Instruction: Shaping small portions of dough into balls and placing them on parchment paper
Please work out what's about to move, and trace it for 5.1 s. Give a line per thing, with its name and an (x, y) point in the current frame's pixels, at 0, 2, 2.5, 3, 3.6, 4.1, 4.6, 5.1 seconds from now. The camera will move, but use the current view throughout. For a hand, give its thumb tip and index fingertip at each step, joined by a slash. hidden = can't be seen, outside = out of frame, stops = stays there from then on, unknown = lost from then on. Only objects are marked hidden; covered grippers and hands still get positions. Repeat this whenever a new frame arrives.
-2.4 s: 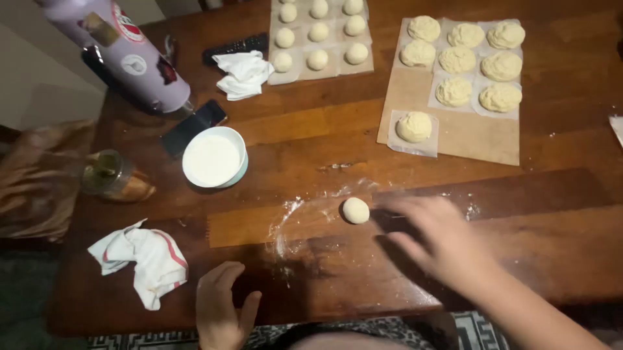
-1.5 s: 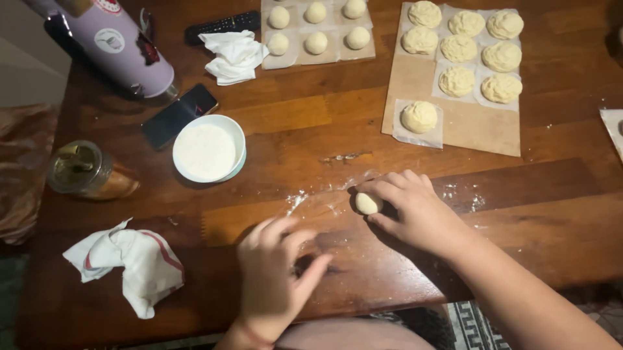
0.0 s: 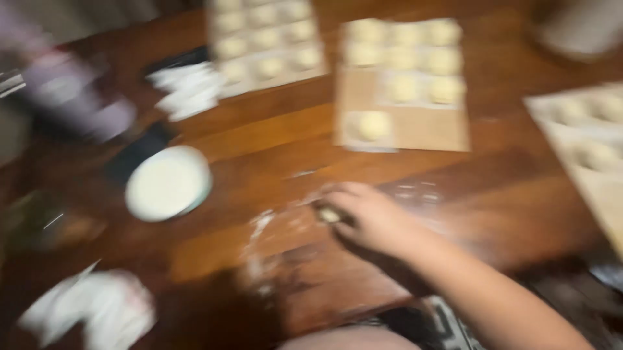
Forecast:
smooth dough ball: (329, 214) outside stops
dough lump on parchment square: (371, 126) (369, 129) (345, 132) (277, 132) stops
flat-bottomed dough portion: (403, 89) (403, 89) (403, 89) (403, 89) (374, 135) (299, 276) (309, 289) (336, 277)
parchment square: (400, 102) (400, 102) (400, 102) (400, 102) (367, 130) (298, 262) (300, 274) (302, 288)
right hand: (327, 226)/(314, 202) (387, 150)/(384, 120) (346, 147)/(344, 121) (311, 116)/(306, 92) (375, 142)/(382, 131) (317, 297)/(314, 261) (319, 313)/(326, 270) (351, 276)/(348, 255)

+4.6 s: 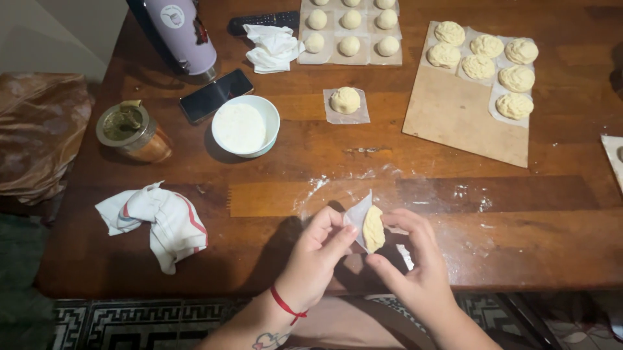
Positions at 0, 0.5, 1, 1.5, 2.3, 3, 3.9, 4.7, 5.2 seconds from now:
flat-bottomed dough portion: (374, 228) (389, 231) (506, 231) (517, 236) (530, 234) stops
parchment square: (358, 220) (356, 234) (289, 224) (243, 209) stops
light blue bowl of flour: (245, 126) (245, 126) (245, 126) (245, 126) (245, 126) (373, 175) (469, 188) (501, 196) (448, 196)
left hand: (354, 228)/(349, 237) (343, 228)/(339, 235) (266, 217)/(267, 213) (215, 192)/(207, 188) (182, 214)/(174, 200) (187, 239)/(164, 225) (191, 238)/(158, 222) stops
right hand: (370, 257)/(383, 222) (397, 238)/(396, 221) (515, 239)/(534, 226) (529, 238)/(539, 227) (280, 130)/(299, 113) (412, 156)/(398, 137) (522, 169)/(512, 144) (564, 194)/(560, 163) (498, 187)/(490, 159)

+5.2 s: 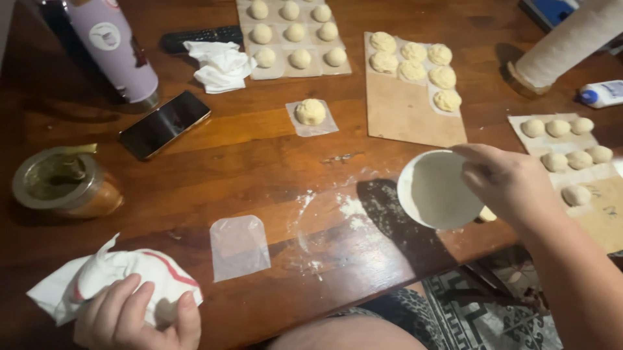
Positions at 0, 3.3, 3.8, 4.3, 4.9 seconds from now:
flat-bottomed dough portion: (443, 77) (412, 125) (385, 177) (361, 223) (355, 235)
parchment square: (434, 87) (426, 137) (384, 184) (345, 228) (350, 235)
light blue bowl of flour: (441, 190) (250, 127) stops
right hand: (471, 174)/(459, 150) (420, 132)/(410, 105) unknown

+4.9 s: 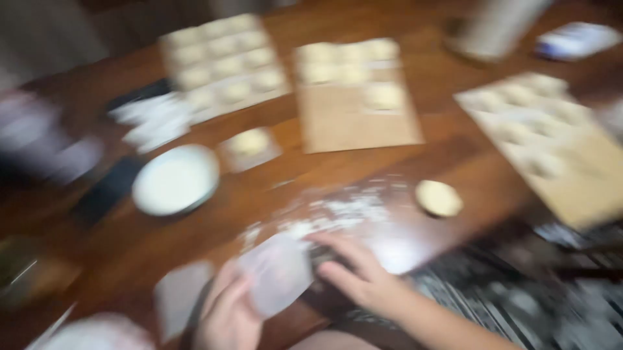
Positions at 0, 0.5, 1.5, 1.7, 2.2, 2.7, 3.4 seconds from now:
flat-bottomed dough portion: (302, 261) (288, 280) (286, 272) stops
parchment square: (275, 272) (373, 243) (401, 237) (398, 242) (401, 240) (400, 240) (396, 244)
left hand: (248, 276)/(255, 260) (315, 276)/(311, 263) (408, 317)/(396, 262) (409, 318)/(398, 259) (409, 320)/(396, 262) (406, 316)/(397, 261) (251, 327)/(238, 306)
right hand: (322, 266)/(307, 239) (394, 240)/(394, 231) (401, 278)/(391, 249) (415, 254)/(411, 225) (416, 273)/(405, 246) (425, 271)/(421, 243) (311, 275)/(317, 271)

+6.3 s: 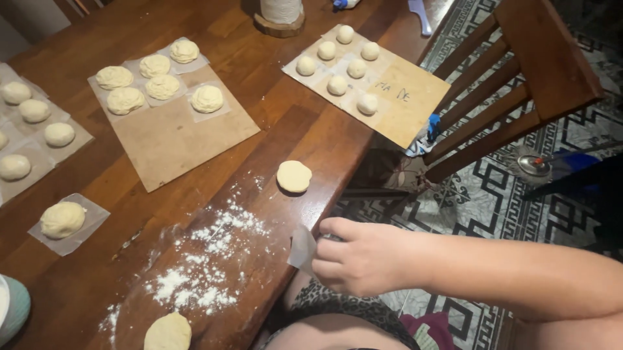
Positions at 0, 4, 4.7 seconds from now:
parchment square: (303, 249) (381, 88) (379, 90)
right hand: (316, 281)/(324, 268) (403, 91)/(398, 83) (323, 166)/(307, 162)

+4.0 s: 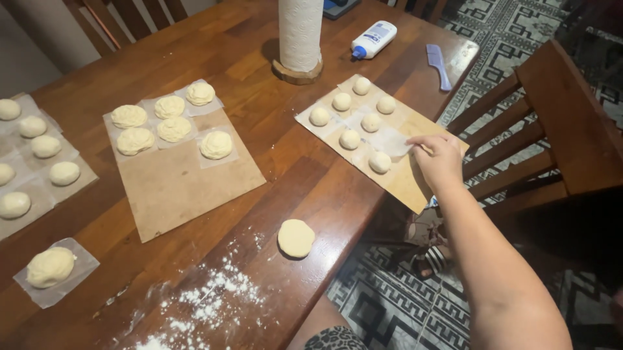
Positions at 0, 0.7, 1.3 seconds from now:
flat-bottomed dough portion: (296, 238) (296, 238) (248, 274)
right hand: (416, 148)/(410, 140) (322, 236)/(307, 229) (264, 288)/(259, 267)

